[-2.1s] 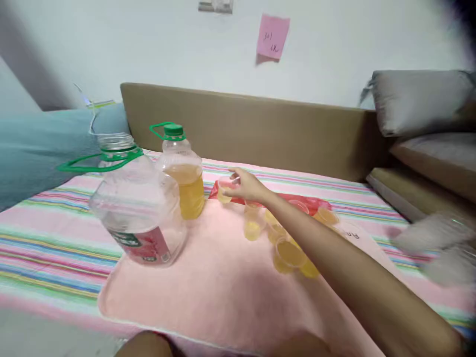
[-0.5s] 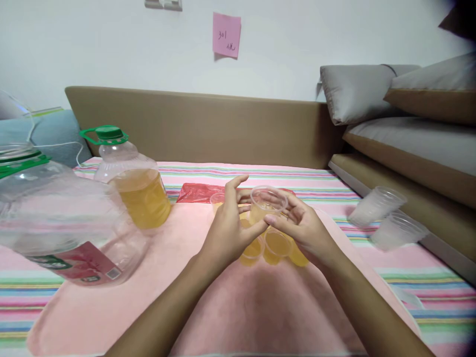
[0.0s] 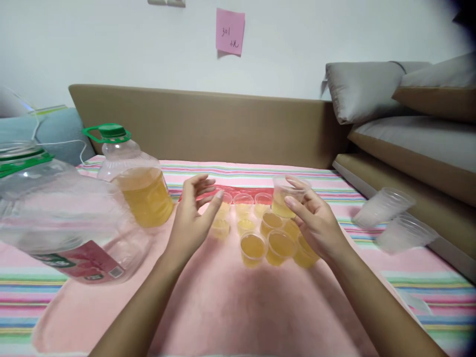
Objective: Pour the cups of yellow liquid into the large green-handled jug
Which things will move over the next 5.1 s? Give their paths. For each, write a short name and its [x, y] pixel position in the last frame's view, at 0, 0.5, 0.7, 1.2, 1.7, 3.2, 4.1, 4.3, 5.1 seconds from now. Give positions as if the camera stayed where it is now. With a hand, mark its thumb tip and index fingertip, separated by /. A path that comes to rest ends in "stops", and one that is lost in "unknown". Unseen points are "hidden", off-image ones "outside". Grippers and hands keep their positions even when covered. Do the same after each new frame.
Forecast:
clear plastic cup: [287, 196] [291, 193] [292, 188] [286, 189] [285, 190] [282, 194] [277, 192] [277, 192] [270, 194]
left hand: [222, 194]/[209, 179] [211, 203]/[202, 195] [211, 202]/[202, 195] [211, 202]/[203, 195] [208, 202]/[203, 196] [208, 202]/[202, 197] [208, 203]/[203, 197] [208, 203]/[203, 198] [244, 198]/[243, 182]
right hand: [283, 197]/[284, 177] [284, 194]/[294, 177] [286, 187]/[293, 172] [278, 190]/[283, 173] [276, 193]/[280, 176] [276, 200]/[275, 179] [270, 198]/[272, 184] [269, 198]/[271, 182] [267, 196]/[271, 183]

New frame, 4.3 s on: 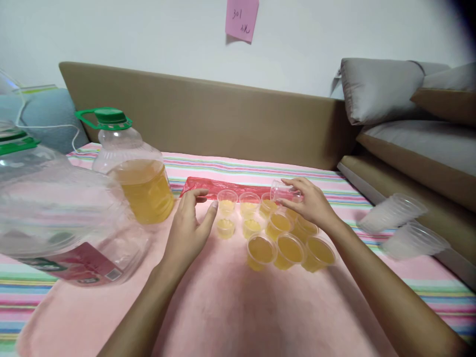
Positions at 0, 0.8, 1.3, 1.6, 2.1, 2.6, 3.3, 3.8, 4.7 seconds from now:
clear plastic cup: [286, 192] [279, 194] [279, 184] [285, 183] [290, 178] [290, 178] [290, 181] [289, 182] [286, 182]
left hand: [216, 202]/[209, 195] [254, 198]/[253, 181] [274, 194]/[281, 171] [276, 197]/[282, 174] [279, 195]/[279, 174] [278, 194]/[279, 174] [280, 196]/[286, 174] [280, 195]/[283, 173] [278, 195]/[280, 174]
right hand: [277, 199]/[279, 181] [276, 196]/[281, 182] [276, 194]/[276, 172] [279, 191]/[281, 171] [288, 178]/[300, 161] [289, 178]/[295, 170] [296, 182]/[315, 161] [293, 182]/[298, 174] [290, 183]/[301, 163]

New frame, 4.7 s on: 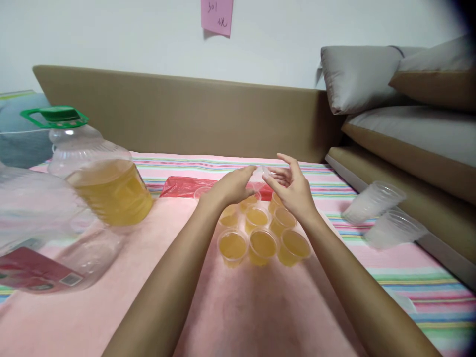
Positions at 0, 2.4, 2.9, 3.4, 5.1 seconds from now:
clear plastic cup: [261, 178] [452, 205] [418, 212] [399, 222] [403, 231]
left hand: [254, 191]/[257, 169] [191, 106]/[201, 125] [194, 100]/[192, 124] [196, 104]/[195, 126] [202, 232]/[194, 202]
right hand: [260, 178]/[274, 156] [413, 208]/[440, 209] [391, 213]/[413, 214] [396, 210]/[422, 215] [322, 232]/[336, 250]

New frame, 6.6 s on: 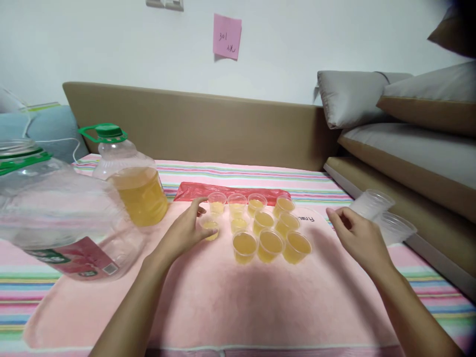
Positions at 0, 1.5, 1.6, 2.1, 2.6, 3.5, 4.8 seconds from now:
clear plastic cup: [209, 225] [293, 186] [297, 183] [286, 193] [281, 194] [276, 196] [278, 197]
left hand: [216, 227]/[207, 201] [212, 190]/[199, 179] [203, 194]/[193, 188] [202, 196]/[194, 195] [206, 198]/[198, 197] stops
right hand: [328, 211]/[334, 225] [280, 197]/[284, 181] [286, 193]/[290, 178] [279, 196]/[289, 185] [274, 199]/[280, 186] [271, 204]/[275, 191] [273, 204]/[274, 190]

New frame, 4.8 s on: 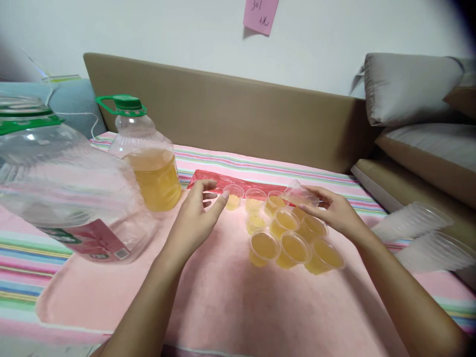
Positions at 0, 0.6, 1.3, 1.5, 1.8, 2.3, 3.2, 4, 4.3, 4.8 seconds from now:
clear plastic cup: [300, 196] [297, 195] [287, 202] [283, 206] [281, 209] [281, 210] [267, 209] [269, 201] [270, 200] [277, 201]
left hand: [229, 191]/[218, 188] [229, 191]/[219, 189] [238, 219]/[245, 217] [234, 228]/[245, 226] [231, 233]/[240, 229] [230, 230]/[237, 224] [250, 215]/[249, 195] [265, 213]/[262, 191] [266, 211]/[263, 189] [262, 214]/[266, 188]
right hand: [298, 204]/[299, 188] [295, 204]/[297, 189] [289, 216]/[286, 193] [287, 220]/[282, 197] [285, 223]/[279, 199] [284, 222]/[283, 202] [275, 215]/[273, 191] [283, 199]/[292, 178] [274, 207]/[280, 193] [291, 207]/[300, 195]

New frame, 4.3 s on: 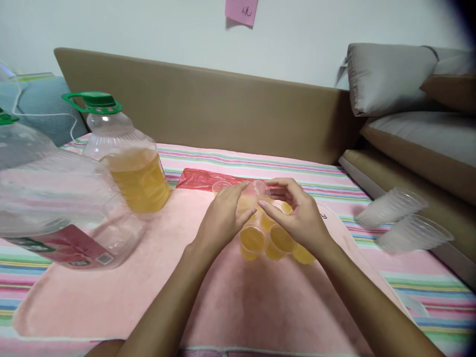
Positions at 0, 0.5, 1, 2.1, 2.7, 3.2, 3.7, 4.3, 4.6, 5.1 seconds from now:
left hand: [253, 206]/[249, 185] [250, 210]/[252, 183] [249, 213]/[251, 186] [247, 211]/[242, 186] [246, 211]/[239, 186] [245, 214]/[242, 186] [248, 210]/[243, 187] [245, 211]/[242, 187] stops
right hand: [259, 202]/[264, 187] [275, 201]/[285, 188] [271, 204]/[281, 190] [286, 195]/[285, 174] [276, 199]/[272, 177] [304, 189]/[294, 214] [277, 199]/[280, 181] [266, 206]/[268, 183] [271, 202]/[293, 165] [278, 198]/[297, 163]

